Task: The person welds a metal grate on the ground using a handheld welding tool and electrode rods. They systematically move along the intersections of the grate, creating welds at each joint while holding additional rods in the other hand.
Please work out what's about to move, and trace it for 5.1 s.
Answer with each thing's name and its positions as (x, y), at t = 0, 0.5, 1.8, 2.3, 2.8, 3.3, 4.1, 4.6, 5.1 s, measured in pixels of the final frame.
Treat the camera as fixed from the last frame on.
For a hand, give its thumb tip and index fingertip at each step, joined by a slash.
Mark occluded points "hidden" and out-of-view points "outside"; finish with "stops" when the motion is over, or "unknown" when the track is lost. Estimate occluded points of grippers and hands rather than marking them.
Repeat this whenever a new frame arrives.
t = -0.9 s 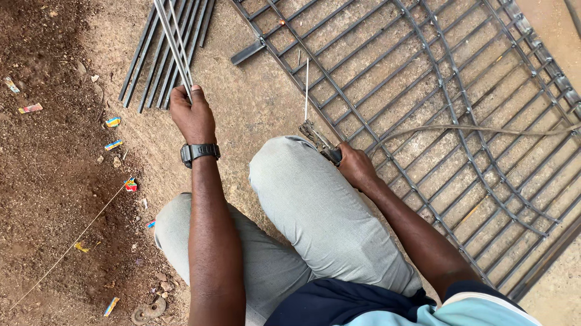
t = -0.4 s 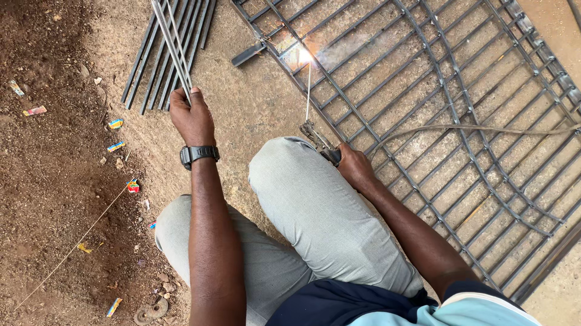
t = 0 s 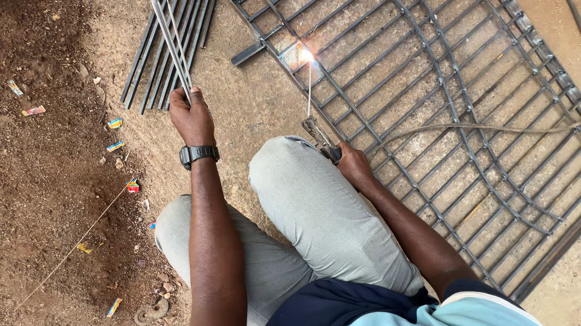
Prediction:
welding electrode holder with rod: (324, 143) (320, 145) (349, 184) (348, 184) (348, 183) (389, 222) (380, 219) stops
right hand: (336, 161)/(342, 148) (333, 161)/(339, 152) (368, 202)/(368, 194) (364, 199)/(367, 193) (367, 199)/(366, 193) (392, 242)/(407, 228) (395, 242)/(402, 227) (397, 244)/(402, 226) (389, 240)/(402, 226)

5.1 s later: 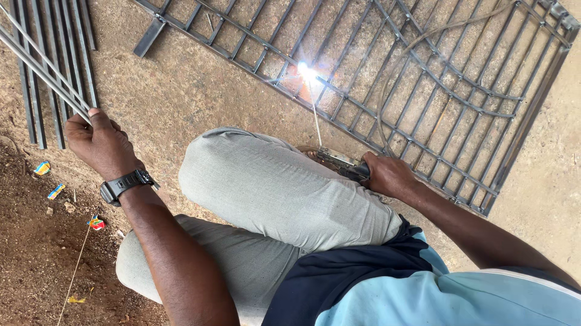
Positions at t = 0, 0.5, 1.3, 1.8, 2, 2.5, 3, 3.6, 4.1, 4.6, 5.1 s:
welding electrode holder with rod: (345, 165) (384, 118) (273, 9) (250, 3) (250, 6) (247, 8) (243, 7) (240, 12) (238, 15) (260, 9) (265, 22)
bundle of grey welding rods: (57, 87) (74, 83) (138, 129) (126, 145) (131, 126) (131, 98) (135, 98) (133, 99) (132, 100) (137, 102) (137, 104)
left hand: (93, 108)/(93, 115) (107, 107)/(110, 113) (137, 141)/(138, 149) (142, 134)/(142, 151) (149, 122)/(145, 131) (153, 100)/(147, 104) (157, 104)/(149, 106) (157, 104)/(147, 106) (157, 108)/(146, 108) stops
right hand: (361, 182)/(369, 164) (390, 142)/(405, 116) (270, 29)/(275, 8) (249, 31)/(255, 10) (246, 32)/(253, 8) (244, 35)/(254, 7) (239, 38)/(248, 3) (236, 45)/(246, 5) (235, 48)/(247, 8) (254, 43)/(262, 10) (260, 51)/(268, 26)

